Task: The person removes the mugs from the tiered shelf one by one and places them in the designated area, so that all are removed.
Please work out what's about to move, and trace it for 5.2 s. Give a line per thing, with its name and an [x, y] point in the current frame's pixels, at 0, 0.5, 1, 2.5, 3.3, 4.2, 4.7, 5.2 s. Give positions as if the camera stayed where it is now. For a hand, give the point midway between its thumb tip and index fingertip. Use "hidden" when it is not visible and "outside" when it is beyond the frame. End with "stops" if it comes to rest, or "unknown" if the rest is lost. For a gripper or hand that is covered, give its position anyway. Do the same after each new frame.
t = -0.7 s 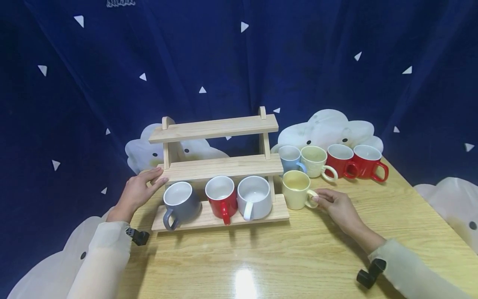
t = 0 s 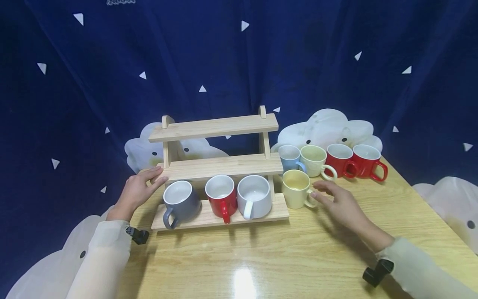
white mug: [254, 197] [254, 197] [254, 197] [253, 194] [255, 197] [256, 198] [257, 200] [263, 202]
right hand: [314, 189] [302, 198] [288, 209] [245, 218] [259, 216] [275, 207] [279, 207] [285, 206]

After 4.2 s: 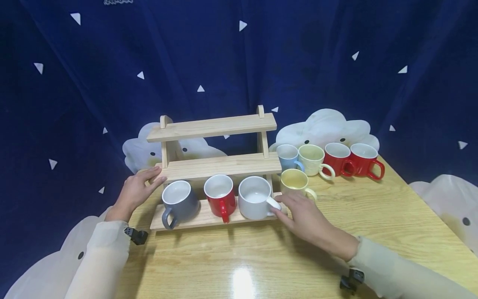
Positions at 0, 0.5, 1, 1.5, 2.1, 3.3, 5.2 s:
white mug: [255, 198] [256, 199] [261, 202] [272, 202] [296, 192] [342, 177] [323, 186]
right hand: [274, 206] [277, 205] [284, 205] [297, 204] [323, 196] [370, 186] [344, 192]

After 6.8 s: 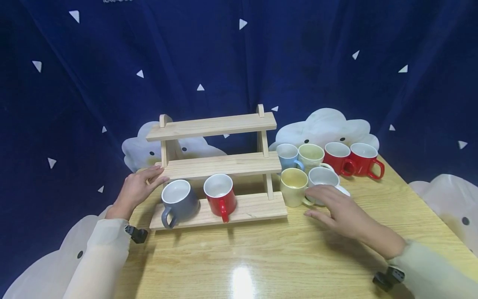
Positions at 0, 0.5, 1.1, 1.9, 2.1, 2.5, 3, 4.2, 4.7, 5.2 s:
red mug: [220, 194] [220, 194] [220, 194] [220, 194] [220, 194] [219, 195] [221, 195] [229, 197] [233, 198] [241, 203]
right hand: [307, 203] [282, 215] [256, 218] [228, 212] [224, 214] [222, 212] [230, 208] [247, 203] [251, 203] [262, 206]

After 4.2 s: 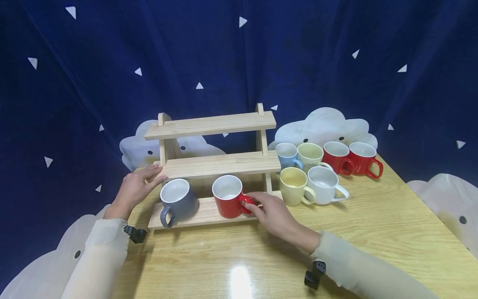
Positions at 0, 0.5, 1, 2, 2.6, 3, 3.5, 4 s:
red mug: [229, 196] [232, 197] [240, 202] [284, 187] [324, 172] [347, 165] [365, 165] [362, 174]
right hand: [246, 202] [250, 202] [261, 206] [310, 192] [353, 180] [374, 174] [392, 175] [387, 183]

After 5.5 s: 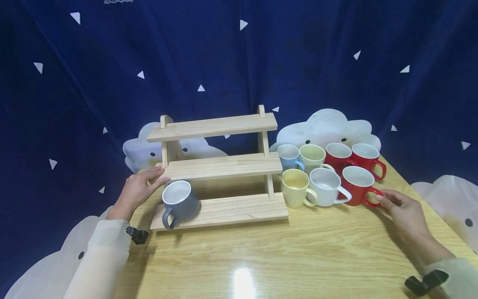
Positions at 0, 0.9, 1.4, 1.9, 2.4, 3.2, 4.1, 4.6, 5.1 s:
right hand: [376, 195] [368, 186] [335, 198] [298, 210] [265, 220] [215, 235] [174, 228] [166, 225] [165, 225]

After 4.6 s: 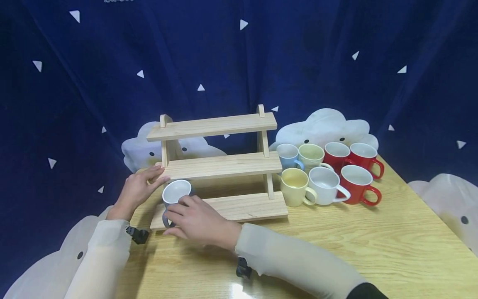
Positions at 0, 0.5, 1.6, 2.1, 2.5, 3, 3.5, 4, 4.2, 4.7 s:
dark gray mug: [178, 197] [178, 197] [179, 198] [179, 199] [180, 199] [185, 201] [194, 203] [210, 202] [220, 199] [242, 195]
right hand: [166, 224] [166, 224] [187, 214] [192, 211] [194, 208] [204, 204] [215, 204] [233, 203] [243, 201] [266, 197]

